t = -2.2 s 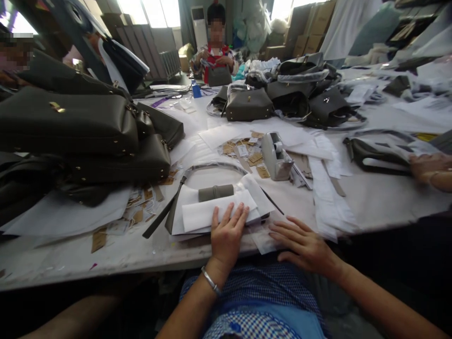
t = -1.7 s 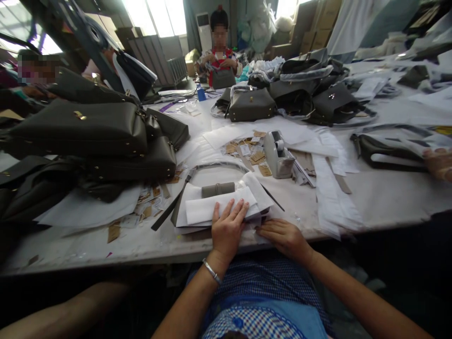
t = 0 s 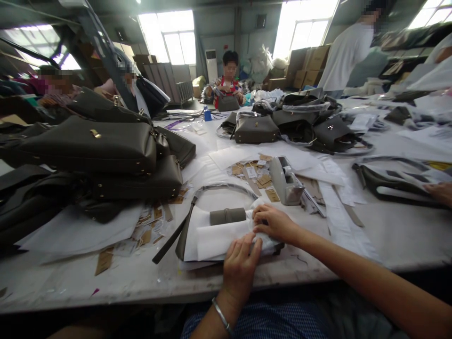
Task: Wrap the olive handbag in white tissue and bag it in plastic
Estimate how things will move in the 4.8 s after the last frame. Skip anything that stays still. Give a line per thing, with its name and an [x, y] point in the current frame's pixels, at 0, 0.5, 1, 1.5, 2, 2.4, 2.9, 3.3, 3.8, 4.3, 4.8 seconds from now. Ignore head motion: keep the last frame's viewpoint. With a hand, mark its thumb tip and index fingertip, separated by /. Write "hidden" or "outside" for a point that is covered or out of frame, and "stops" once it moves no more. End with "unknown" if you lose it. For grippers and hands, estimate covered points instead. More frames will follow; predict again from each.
piece of clear tape: hidden hidden [292, 172] [303, 191] [310, 199] [299, 234] [256, 229] [252, 229] [253, 220] [253, 220] hidden
right hand: [254, 227]/[256, 226] [295, 176]/[293, 174] [297, 156]/[292, 165] [306, 199]/[306, 206] [313, 204]/[316, 208] [300, 231]/[303, 232] [262, 236]/[264, 231] [259, 234]/[260, 227] [251, 222]/[249, 214] [254, 229]/[243, 209] [247, 203]/[247, 207]

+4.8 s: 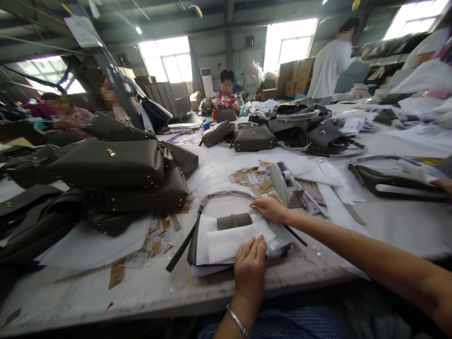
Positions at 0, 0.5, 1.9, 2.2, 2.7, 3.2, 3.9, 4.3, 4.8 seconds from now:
olive handbag with white tissue wrapping: [235, 235] [235, 234] [235, 223] [236, 224] [235, 223] [228, 221] [245, 223] [244, 233] [248, 235]
white tissue strip: hidden hidden [352, 222] [342, 226] [345, 256] [283, 288] [252, 282] [233, 229] [224, 215]
left hand: [264, 253]/[265, 240] [254, 257]/[261, 243] [218, 256]/[220, 242] [220, 258]/[221, 242] [220, 257]/[221, 241] [214, 256]/[209, 240] [225, 259]/[231, 245] [240, 267]/[248, 250] [248, 273]/[255, 257]
right hand: [251, 208]/[252, 213] [279, 248]/[261, 234] [310, 231]/[302, 218] [345, 224]/[338, 220] [321, 259]/[315, 259] [275, 292]/[266, 254] [254, 286]/[239, 275] [226, 217]/[231, 222] [218, 214]/[225, 211]

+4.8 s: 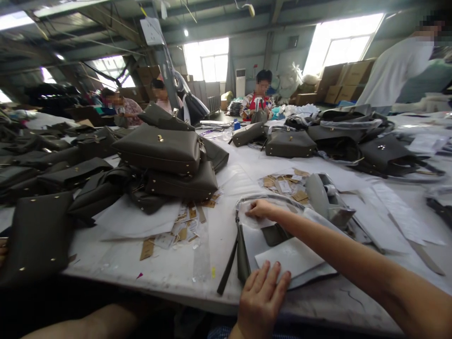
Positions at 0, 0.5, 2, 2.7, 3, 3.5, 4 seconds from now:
olive handbag with white tissue wrapping: [282, 247] [282, 247] [295, 250] [295, 247] [297, 249] [299, 248] [302, 253]
white tissue strip: [253, 218] [247, 211] [274, 280] [272, 263] [279, 271] [286, 334] outside
left hand: [280, 289]/[290, 274] [278, 286]/[289, 271] [272, 286]/[277, 267] [282, 304]/[278, 267] [270, 286]/[279, 267] stops
right hand: [244, 216]/[252, 214] [246, 202]/[248, 203] [307, 329]/[290, 312] [283, 284]/[272, 262] [298, 303]/[282, 289] [283, 324]/[274, 321] outside

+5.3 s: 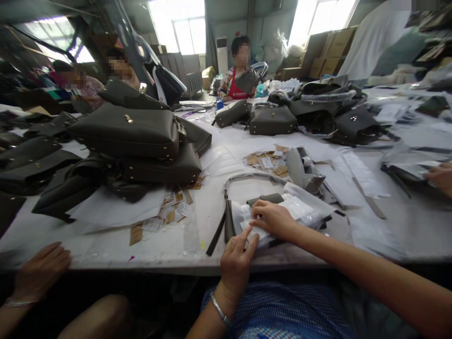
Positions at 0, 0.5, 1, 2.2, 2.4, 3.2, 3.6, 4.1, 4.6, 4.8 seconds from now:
piece of clear tape: hidden hidden hidden [342, 201] [324, 226] [249, 223] [248, 224] [247, 225] [248, 224] [251, 222]
left hand: [250, 244]/[258, 235] [245, 246]/[257, 233] [241, 247]/[256, 233] [245, 247]/[257, 233] [247, 246]/[258, 233] [248, 245]/[253, 235] [250, 243]/[254, 232] [251, 243]/[256, 229] [249, 244]/[253, 230] [248, 246]/[251, 230]
right hand: [252, 221]/[255, 221] [315, 161]/[315, 164] unknown

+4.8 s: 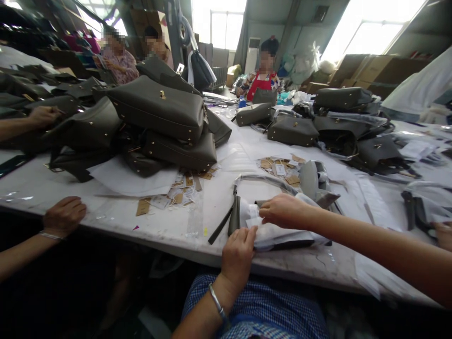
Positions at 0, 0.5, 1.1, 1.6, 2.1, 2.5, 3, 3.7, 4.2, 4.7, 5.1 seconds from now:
olive handbag with white tissue wrapping: [279, 222] [279, 223] [278, 222] [277, 222] [278, 222] [278, 221] [278, 221] [275, 218] [289, 210] [283, 220] [279, 221]
white tissue strip: [252, 217] [252, 219] [251, 217] [254, 218] [252, 218] hidden hidden hidden hidden [259, 219] [255, 226]
left hand: [250, 243]/[256, 228] [252, 242]/[262, 232] [251, 246]/[257, 227] [251, 241]/[255, 229] [252, 244]/[255, 230] [252, 240]/[255, 233] [249, 245]/[254, 233] [273, 217]/[278, 206] [303, 199]/[305, 185] [247, 246]/[268, 242] [240, 230]/[239, 213]
right hand: [264, 222]/[267, 220] [260, 220]/[264, 220] [260, 220]/[264, 221] [273, 222]/[272, 228] [262, 230]/[265, 227] [256, 228]/[256, 222] [252, 221]/[254, 213] [248, 210]/[248, 204] [244, 203]/[245, 203] [264, 232]/[255, 216] [320, 216]/[319, 206]

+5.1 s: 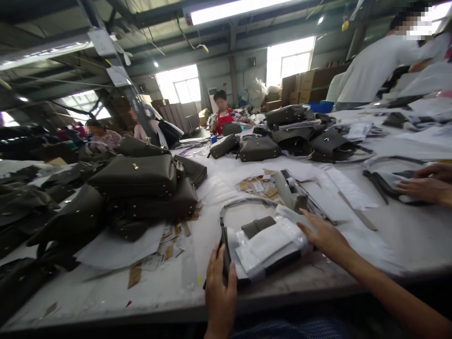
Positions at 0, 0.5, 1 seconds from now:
olive handbag with white tissue wrapping: [264, 241] [258, 233] [235, 232]
white tissue strip: [244, 255] [232, 249] [221, 244]
left hand: [230, 266]/[225, 247] [219, 248]/[203, 233] unknown
right hand: [297, 223]/[296, 212] [299, 214]/[301, 198] [277, 234]/[272, 230]

